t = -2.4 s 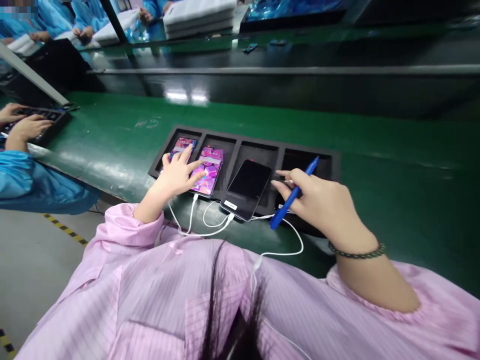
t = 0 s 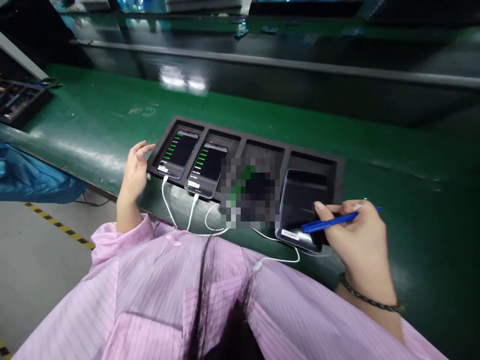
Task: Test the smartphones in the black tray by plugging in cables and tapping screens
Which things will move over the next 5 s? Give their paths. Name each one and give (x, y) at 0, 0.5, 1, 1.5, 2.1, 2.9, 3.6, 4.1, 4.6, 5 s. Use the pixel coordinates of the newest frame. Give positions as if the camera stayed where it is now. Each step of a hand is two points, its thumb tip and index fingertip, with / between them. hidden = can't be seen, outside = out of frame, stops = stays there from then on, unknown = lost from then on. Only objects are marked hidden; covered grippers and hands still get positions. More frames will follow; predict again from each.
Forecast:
blue pen: (340, 220) (332, 217) (278, 212) (274, 212) (286, 214) (331, 220) (273, 211) (264, 197) (263, 199) (333, 220)
white earphone cable: (297, 258) (296, 260) (296, 265) (292, 263) (293, 264) (299, 261) (296, 265) (285, 259) (289, 261) (308, 264)
left hand: (138, 155)/(155, 147) (144, 157)/(160, 149) (157, 163)/(165, 149) (174, 149)/(176, 146) (198, 193)/(202, 176) (199, 177)/(201, 162) (188, 152)/(187, 134) (188, 159)/(184, 128) (187, 159)/(181, 126) (188, 152)/(178, 122)
right hand: (309, 204)/(339, 212) (307, 205)/(335, 209) (272, 204)/(265, 201) (272, 203)/(261, 195) (279, 201)/(272, 203) (313, 204)/(318, 214) (273, 200)/(277, 205) (263, 192)/(264, 192) (264, 195)/(262, 194) (328, 215)/(328, 214)

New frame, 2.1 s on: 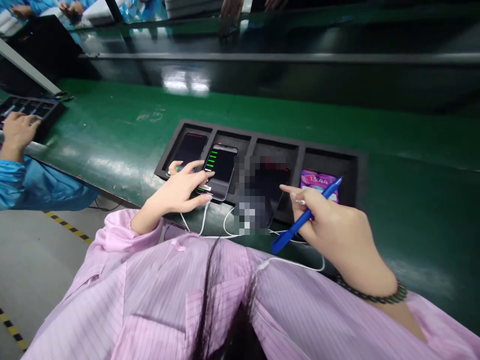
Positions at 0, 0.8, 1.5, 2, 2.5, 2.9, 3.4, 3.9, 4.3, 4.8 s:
blue pen: (307, 215) (360, 220) (292, 212) (281, 198) (279, 200) (362, 221) (377, 214) (370, 215) (373, 213) (291, 201)
white earphone cable: (320, 269) (326, 266) (323, 270) (309, 264) (314, 266) (336, 269) (338, 269) (338, 271) (338, 273) (324, 277)
left hand: (211, 196)/(213, 179) (211, 180)/(211, 164) (198, 156)/(196, 138) (197, 162)/(192, 132) (196, 163)/(189, 130) (197, 155)/(186, 126) (199, 151)/(187, 123) (197, 153)/(186, 127) (196, 154)/(184, 126) (238, 171)/(226, 137)
right hand: (299, 201)/(290, 204) (338, 204)/(344, 214) (291, 201)/(295, 206) (279, 192)/(280, 192) (280, 195)/(278, 194) (355, 215)/(355, 214) (360, 210)/(365, 212) (348, 208)/(366, 213) (350, 208)/(373, 212) (284, 198)/(293, 197)

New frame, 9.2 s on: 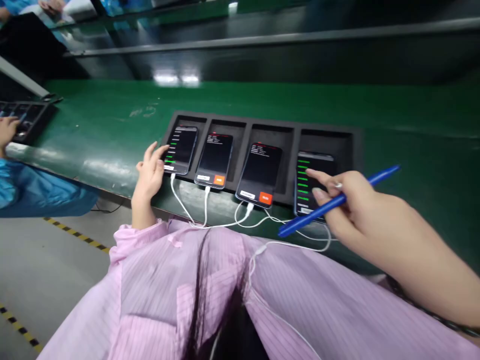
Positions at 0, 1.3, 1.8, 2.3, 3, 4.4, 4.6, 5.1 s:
blue pen: (337, 201) (356, 210) (381, 225) (394, 234) (416, 247) (374, 283) (369, 277) (386, 236)
white charging cable: (180, 203) (180, 203) (183, 205) (191, 214) (185, 204) (190, 212) (191, 211) (182, 204)
white earphone cable: (327, 246) (349, 260) (355, 267) (353, 259) (351, 249) (320, 231) (320, 232) (315, 228)
left hand: (163, 158)/(168, 148) (171, 177)/(168, 169) (172, 181)/(168, 188) (186, 178)/(183, 183) (169, 183)/(168, 189) (194, 180)/(192, 185) (190, 182)/(187, 188) (168, 174)/(166, 182)
right hand: (315, 199)/(329, 200) (339, 199)/(353, 206) (342, 207)/(369, 219) unknown

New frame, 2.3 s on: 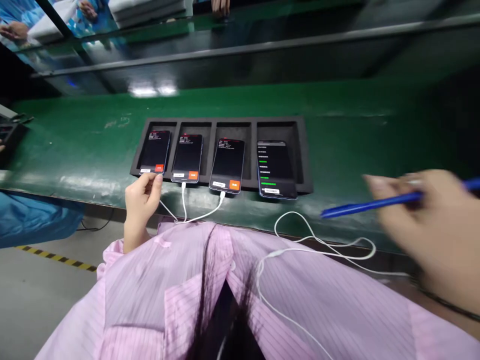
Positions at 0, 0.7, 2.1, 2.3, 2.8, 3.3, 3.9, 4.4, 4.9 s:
blue pen: (316, 192) (330, 199) (315, 237) (311, 233) (325, 199) (334, 176) (331, 170) (327, 166) (325, 167)
white charging cable: (168, 210) (162, 202) (167, 207) stops
white earphone cable: (295, 219) (293, 212) (275, 205) (275, 205) (278, 205) (279, 205) (278, 204) stops
left hand: (160, 177)/(159, 183) (144, 184)/(145, 190) (166, 177)/(166, 183) (162, 180)/(162, 187) (145, 177)/(145, 186) (155, 178)/(154, 186) stops

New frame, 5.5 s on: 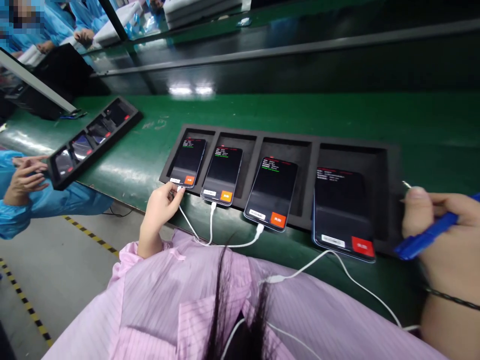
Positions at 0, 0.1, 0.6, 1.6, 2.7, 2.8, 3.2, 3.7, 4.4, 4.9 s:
white charging cable: (187, 219) (187, 218) (187, 219) (187, 223) (208, 232) (208, 234) (201, 234) (202, 236) (246, 230) (251, 228)
white charging cable: (211, 224) (211, 224) (211, 224) (211, 224) (209, 236) (210, 237) (208, 232) (208, 236) (254, 229) (258, 228)
white charging cable: (239, 246) (239, 246) (239, 246) (239, 246) (239, 246) (239, 246) (239, 246) (239, 246) (259, 227) (261, 226)
left hand: (183, 189)/(177, 197) (183, 190)/(177, 198) (183, 190)/(176, 198) (181, 190)/(177, 198) (208, 207)/(204, 212) (209, 206)/(204, 213) (208, 203)/(203, 210) (212, 206)/(203, 216) (260, 230)/(246, 234) (258, 231)/(246, 239)
right hand: (405, 199)/(414, 205) (403, 198)/(412, 205) (403, 200)/(414, 204) (399, 198)/(409, 204) (408, 202)/(405, 207) (409, 203)/(408, 209) (411, 202)/(405, 210) (406, 201)/(402, 208) (403, 203)/(405, 209) (406, 202)/(411, 214)

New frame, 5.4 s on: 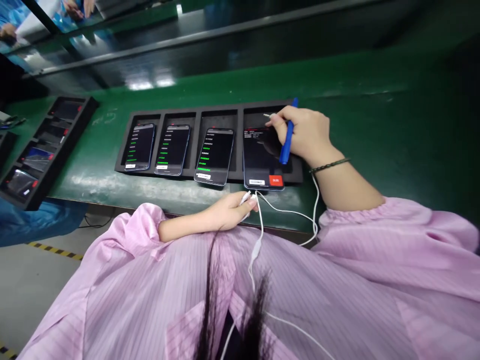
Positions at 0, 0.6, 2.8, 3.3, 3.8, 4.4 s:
blue pen: (289, 132) (288, 133) hidden (220, 188) (229, 174) (229, 173)
white charging cable: (244, 202) (256, 210) (215, 208) (179, 208) (186, 203) (188, 194)
white charging cable: (247, 201) (261, 213) (218, 210) (184, 207) (191, 203) (192, 197)
white charging cable: (254, 202) (264, 206) (219, 212) stops
white earphone cable: (289, 212) (298, 213) hidden (229, 217) (242, 210) (244, 206)
left hand: (258, 198)/(255, 211) (269, 193)/(267, 206) (218, 207)/(227, 186) (168, 188)/(178, 182) (167, 197)/(167, 191) (159, 165)/(151, 148)

